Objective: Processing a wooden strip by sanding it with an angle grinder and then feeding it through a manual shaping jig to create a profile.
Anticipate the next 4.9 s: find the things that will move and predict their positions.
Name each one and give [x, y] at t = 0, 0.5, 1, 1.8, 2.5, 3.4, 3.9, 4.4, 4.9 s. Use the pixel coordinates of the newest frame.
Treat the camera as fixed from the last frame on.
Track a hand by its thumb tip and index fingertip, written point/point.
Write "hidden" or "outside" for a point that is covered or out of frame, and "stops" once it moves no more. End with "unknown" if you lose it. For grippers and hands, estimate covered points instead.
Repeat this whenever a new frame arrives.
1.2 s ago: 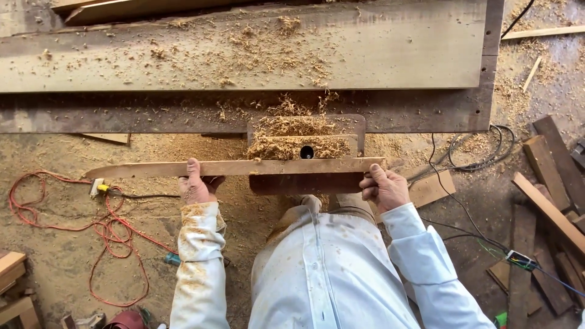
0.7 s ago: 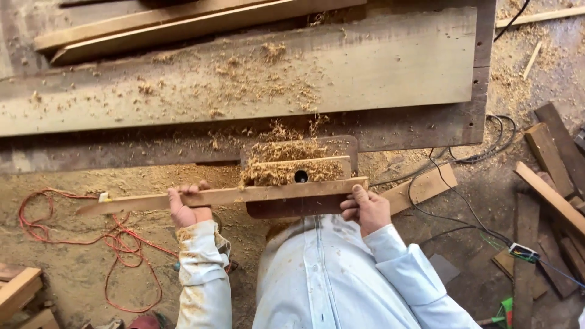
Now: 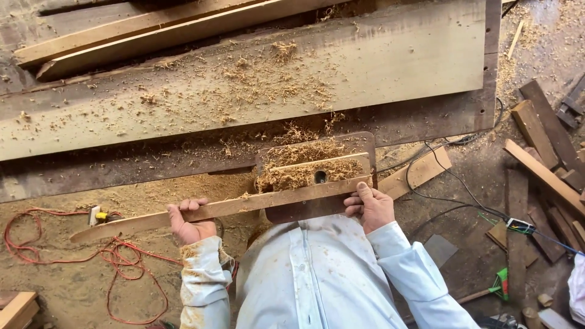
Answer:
long wooden strip with a tapered end: [224, 208] [216, 208] [203, 209] [189, 212] [170, 213] outside outside outside outside
left hand: [167, 204]/[176, 208] [159, 203]/[167, 207] [147, 206]/[157, 210] [135, 206]/[145, 210] [117, 210]/[130, 213] outside outside outside outside
right hand: [360, 181]/[353, 193] [353, 181]/[346, 193] [339, 185]/[331, 193] [328, 185]/[321, 196] [310, 188]/[303, 197] [242, 292]/[238, 292] [270, 293]/[260, 301] [355, 259]/[334, 275] [491, 204]/[478, 219]

